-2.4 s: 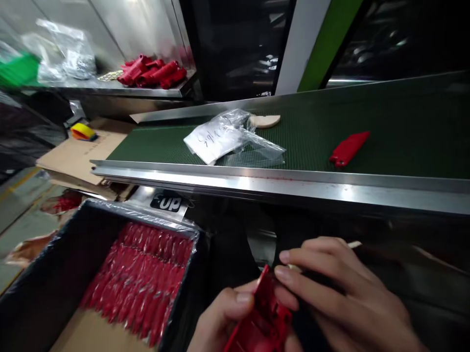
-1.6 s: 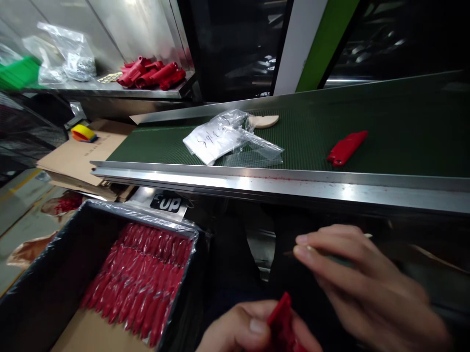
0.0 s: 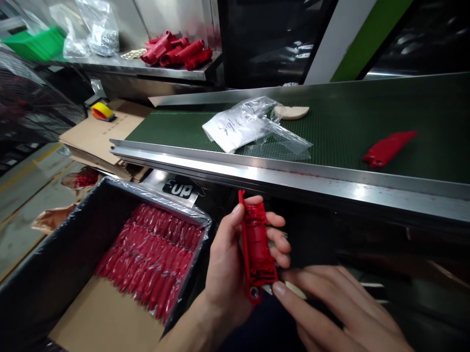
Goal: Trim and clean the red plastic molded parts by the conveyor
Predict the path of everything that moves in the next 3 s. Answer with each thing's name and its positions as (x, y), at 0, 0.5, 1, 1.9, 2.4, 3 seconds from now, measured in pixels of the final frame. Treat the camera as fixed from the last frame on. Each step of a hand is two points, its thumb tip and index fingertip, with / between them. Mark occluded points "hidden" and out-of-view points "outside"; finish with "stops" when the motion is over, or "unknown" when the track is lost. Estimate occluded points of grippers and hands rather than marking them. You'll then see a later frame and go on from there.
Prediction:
red plastic molded part: (256, 246) (236, 230) (218, 243) (247, 240) (262, 245) hidden
thin metal trimming knife: (292, 289) (345, 207) (327, 132) (335, 125) stops
clear plastic sleeve: (275, 151) (275, 151) (275, 151) (274, 224) (282, 239) (272, 244)
left hand: (242, 208)/(265, 202) (222, 203)/(236, 197) (218, 218)/(220, 214) (283, 247)/(257, 227) (265, 246)/(261, 225) (263, 226)/(256, 230)
right hand: (304, 309)/(275, 295) (345, 223)/(319, 204) (318, 131)/(310, 133) (275, 219)/(285, 240) (288, 239)/(286, 237) unknown

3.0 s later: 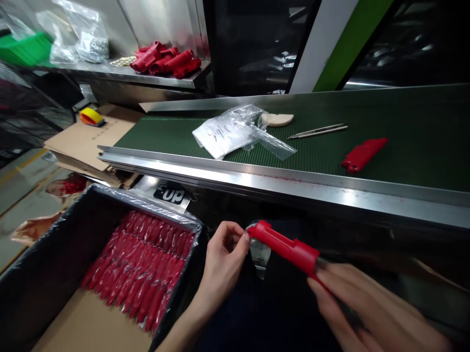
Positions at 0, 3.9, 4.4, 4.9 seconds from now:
red plastic molded part: (363, 154) (363, 154) (365, 152) (316, 215)

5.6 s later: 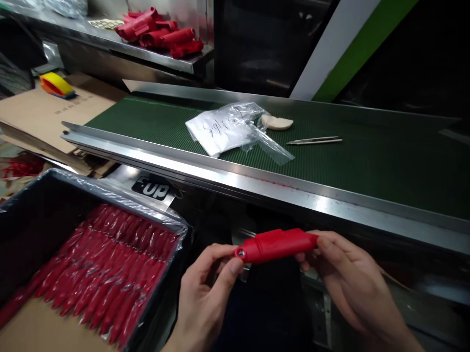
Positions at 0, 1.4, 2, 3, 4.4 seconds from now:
red plastic molded part: (278, 245) (210, 266) (212, 260) (256, 274) (247, 274)
clear plastic sleeve: (275, 149) (275, 173) (239, 239) (238, 256) (243, 253)
left hand: (239, 258)/(240, 253) (227, 258)/(217, 254) (228, 256)/(222, 256) (225, 253)/(223, 252) (227, 243)/(231, 245)
right hand: (318, 239)/(302, 240) (277, 165)/(281, 179) (247, 254)/(252, 274) (293, 313)/(282, 311) (288, 315)/(261, 302)

